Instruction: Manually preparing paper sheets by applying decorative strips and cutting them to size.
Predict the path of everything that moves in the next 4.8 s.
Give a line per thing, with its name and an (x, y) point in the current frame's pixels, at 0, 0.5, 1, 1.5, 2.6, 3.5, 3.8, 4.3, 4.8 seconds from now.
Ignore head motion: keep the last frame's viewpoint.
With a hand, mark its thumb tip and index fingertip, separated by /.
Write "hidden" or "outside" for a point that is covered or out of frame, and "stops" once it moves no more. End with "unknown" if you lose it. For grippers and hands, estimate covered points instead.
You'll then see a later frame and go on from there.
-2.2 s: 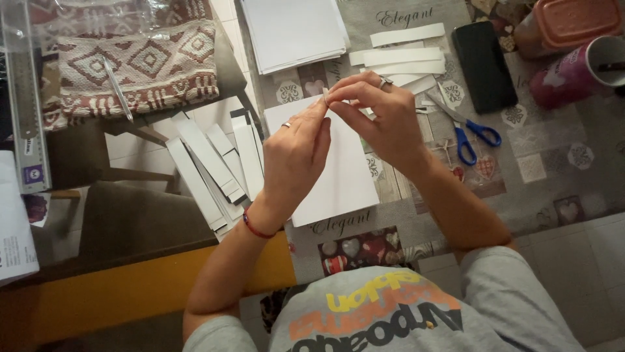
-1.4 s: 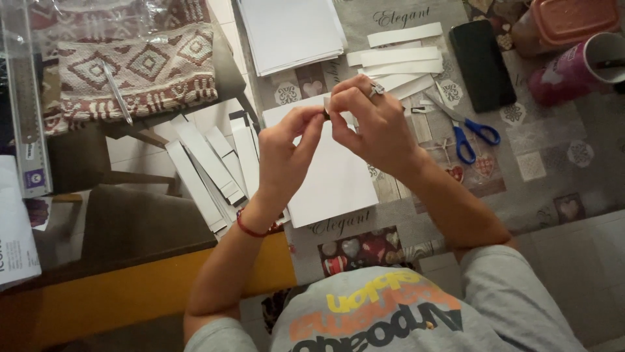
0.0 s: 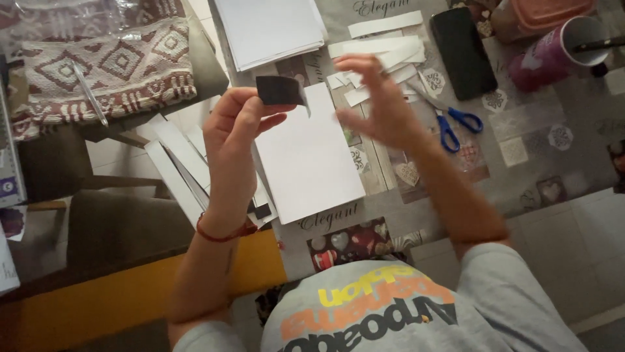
black adhesive strip: (283, 91) (284, 96) (276, 98) (287, 89) (297, 128) (294, 118) stops
left hand: (255, 99)/(268, 101) (216, 107)/(227, 109) (227, 116)/(237, 120) (242, 127)/(246, 113) (258, 141)/(257, 155) (257, 129)/(251, 143) stops
right hand: (337, 110)/(336, 68) (331, 83)/(325, 68) (325, 88)/(336, 86) (338, 88)/(339, 83) (337, 112)/(332, 110) (332, 102)/(334, 95) stops

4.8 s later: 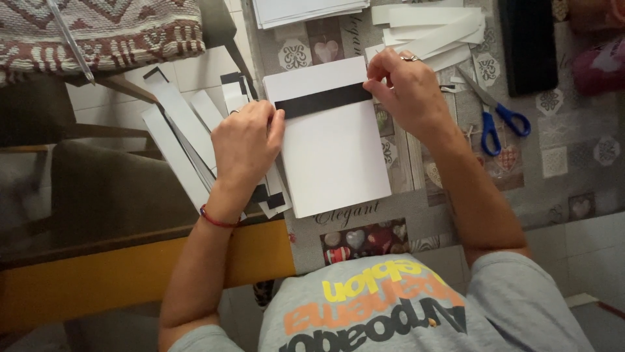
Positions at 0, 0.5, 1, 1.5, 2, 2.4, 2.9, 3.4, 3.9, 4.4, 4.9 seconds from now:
left hand: (281, 110)/(271, 124) (279, 111)/(270, 125) (280, 110)/(270, 125) (280, 111)/(271, 124) (280, 112)/(270, 125) (279, 112)/(270, 126) (279, 111)/(270, 126) (274, 111)/(261, 128) (320, 143)/(316, 105) (309, 157)/(296, 105) (308, 157)/(273, 100)
right hand: (367, 84)/(373, 76) (366, 85)/(374, 76) (366, 86)/(375, 78) (365, 86)/(375, 80) (365, 87)/(374, 80) (363, 88)/(373, 80) (363, 89)/(371, 80) (364, 88)/(376, 82) (326, 109)/(319, 96) (358, 119)/(357, 81) (359, 117)/(380, 64)

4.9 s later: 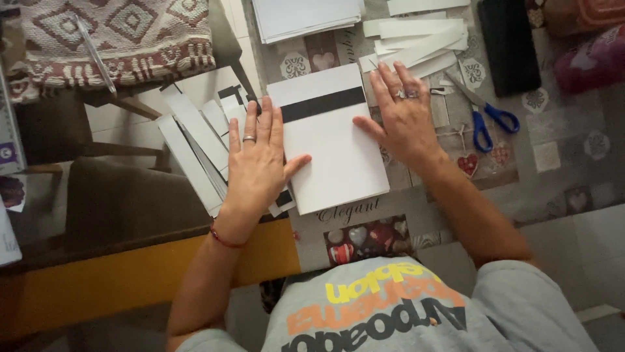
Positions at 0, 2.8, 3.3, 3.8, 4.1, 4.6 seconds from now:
white paper sheet: (328, 139) hidden (295, 18) stops
white-backed adhesive strip: hidden (248, 146) (248, 146) (248, 146) (247, 143) (235, 145)
left hand: (309, 157)/(276, 105) (218, 116)/(197, 94) (254, 148)/(205, 94) (255, 149)/(202, 94) (257, 150)/(208, 99) (229, 120)/(215, 108)

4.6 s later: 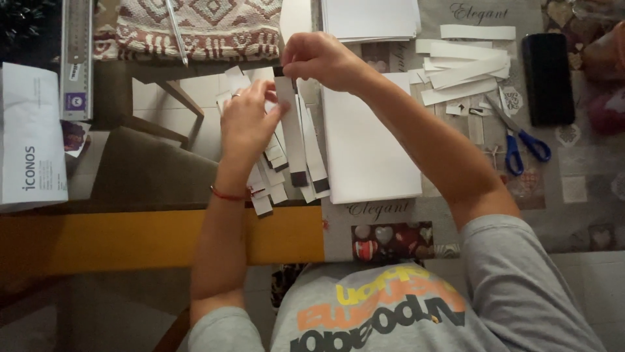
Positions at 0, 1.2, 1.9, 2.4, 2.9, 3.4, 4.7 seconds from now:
white-backed adhesive strip: (290, 127) (283, 131) (273, 132) (271, 134) (283, 100) (349, 77) (372, 107)
left hand: (288, 104)/(276, 92) (262, 80)/(258, 83) (264, 132)/(242, 81) (268, 92)/(270, 81) (264, 88)/(276, 106) (316, 112)/(318, 112) (328, 106)/(326, 87)
right hand: (286, 72)/(285, 69) (285, 77)/(282, 78) (276, 139)/(270, 111) (274, 91)/(282, 86) (293, 61)/(300, 63) (398, 53)/(397, 51) (415, 107)/(416, 110)

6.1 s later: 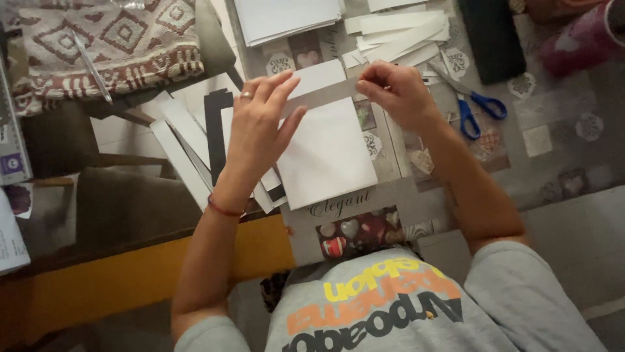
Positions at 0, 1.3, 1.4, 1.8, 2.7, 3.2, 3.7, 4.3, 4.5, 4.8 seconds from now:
white-backed adhesive strip: (317, 98) hidden hidden hidden (406, 90) (409, 92) (413, 93) (360, 94) (330, 104) (317, 109)
blue-handled scissors: (465, 94) (478, 113) (481, 113) (431, 135) (417, 130) (420, 130) (429, 129) (466, 101) (459, 99) (454, 100)
left hand: (303, 108)/(296, 77) (386, 79)/(381, 78) (391, 81)/(386, 80) (397, 83)/(391, 84) (398, 88)/(393, 93) (402, 88)/(395, 94) (406, 91)/(399, 95) (368, 78)/(372, 72) (327, 90)/(333, 83) (307, 103)/(304, 84)
right hand: (359, 88)/(359, 89) (488, 129)/(497, 117) (487, 129)/(498, 111) (416, 168)/(419, 145) (401, 165)/(406, 149) (403, 159)/(408, 152) (409, 152)/(416, 152) (475, 131)/(494, 98) (464, 118)/(477, 76) (341, 90)/(338, 85)

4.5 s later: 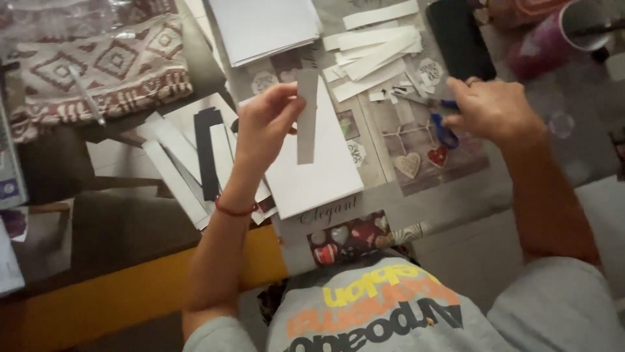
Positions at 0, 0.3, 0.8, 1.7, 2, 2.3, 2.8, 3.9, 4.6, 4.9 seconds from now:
white-backed adhesive strip: (307, 115) (294, 120) (264, 99) (259, 94) (260, 94) (260, 96) (267, 98) (268, 96) (265, 97) hidden
left hand: (303, 102)/(308, 96) (284, 115)/(280, 97) (279, 129)/(260, 89) (299, 142)/(257, 94) (301, 144)/(259, 94) (304, 144)/(259, 95) (305, 146)/(262, 95) (304, 151)/(266, 98) (304, 149)/(263, 95) (280, 138)/(269, 100)
right hand: (439, 122)/(448, 82) (316, 101)/(312, 97) (269, 96)/(262, 86) (268, 105)/(263, 91) (270, 105)/(264, 92) (273, 105)/(266, 94) (275, 99)/(269, 98) (275, 103)/(273, 99) (271, 105)/(269, 93) (274, 112)/(273, 108)

